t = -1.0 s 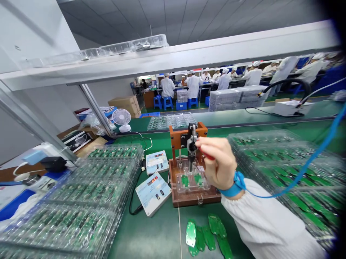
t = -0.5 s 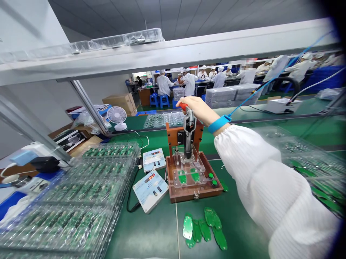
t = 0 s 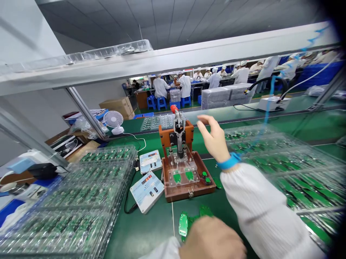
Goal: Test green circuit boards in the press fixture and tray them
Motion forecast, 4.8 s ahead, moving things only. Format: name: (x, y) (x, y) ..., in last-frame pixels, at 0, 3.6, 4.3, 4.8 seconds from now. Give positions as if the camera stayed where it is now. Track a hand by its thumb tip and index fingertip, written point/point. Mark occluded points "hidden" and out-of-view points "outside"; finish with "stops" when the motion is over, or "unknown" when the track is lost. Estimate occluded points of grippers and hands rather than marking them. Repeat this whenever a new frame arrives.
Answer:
right hand: (198, 123)/(196, 119) outside outside (203, 206)/(196, 208)

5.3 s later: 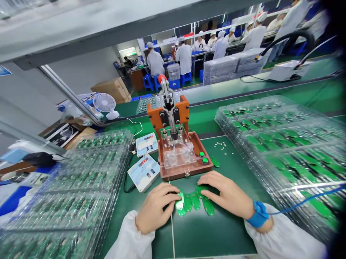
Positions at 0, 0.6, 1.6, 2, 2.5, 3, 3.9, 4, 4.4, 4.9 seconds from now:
red-handled press lever: (162, 79) (162, 79) (162, 79) (162, 79) (162, 79) (162, 79) (162, 79) (162, 79) (158, 67) (170, 125)
green oval circuit board: (180, 200) (179, 202) (160, 162) (174, 162) (173, 160) stops
green oval circuit board: (201, 191) (201, 192) (203, 184) (203, 184) (204, 180) (188, 157) (180, 158) stops
left hand: (173, 199)/(182, 201) (176, 204)/(186, 203) (165, 163)/(163, 162) (175, 156)/(174, 152) (172, 157)/(173, 152) (168, 160)/(166, 149) (192, 188)/(194, 188) (201, 197)/(204, 194) stops
right hand: (202, 190)/(199, 186) (200, 198)/(197, 187) (206, 191)/(200, 177) (205, 191)/(201, 178) (206, 188)/(201, 175) (190, 160)/(189, 155) (198, 123)/(196, 117) (190, 104)/(188, 93) (145, 45)/(144, 52) (173, 139)/(152, 125)

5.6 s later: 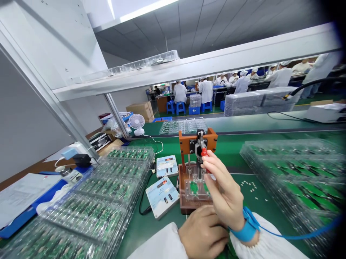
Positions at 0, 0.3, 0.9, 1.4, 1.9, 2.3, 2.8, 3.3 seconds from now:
left hand: (229, 239)/(227, 236) (230, 241)/(225, 236) (233, 247)/(230, 243) (168, 191)/(171, 169) (171, 202)/(171, 170) (166, 201)/(166, 168) (165, 204)/(165, 169) (164, 205)/(167, 171)

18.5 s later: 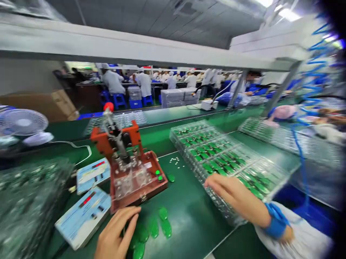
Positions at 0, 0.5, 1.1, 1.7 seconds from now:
green oval circuit board: (143, 232) (143, 232) (129, 218) (127, 189)
green oval circuit board: (163, 214) (162, 215) (156, 206) (142, 182)
left hand: (134, 221)/(136, 215) (138, 246)/(134, 238) (127, 224)/(127, 219) (124, 192)/(126, 189)
right hand: (208, 181)/(204, 188) (163, 223)/(157, 213) (156, 210)/(151, 199) (140, 186)/(137, 182)

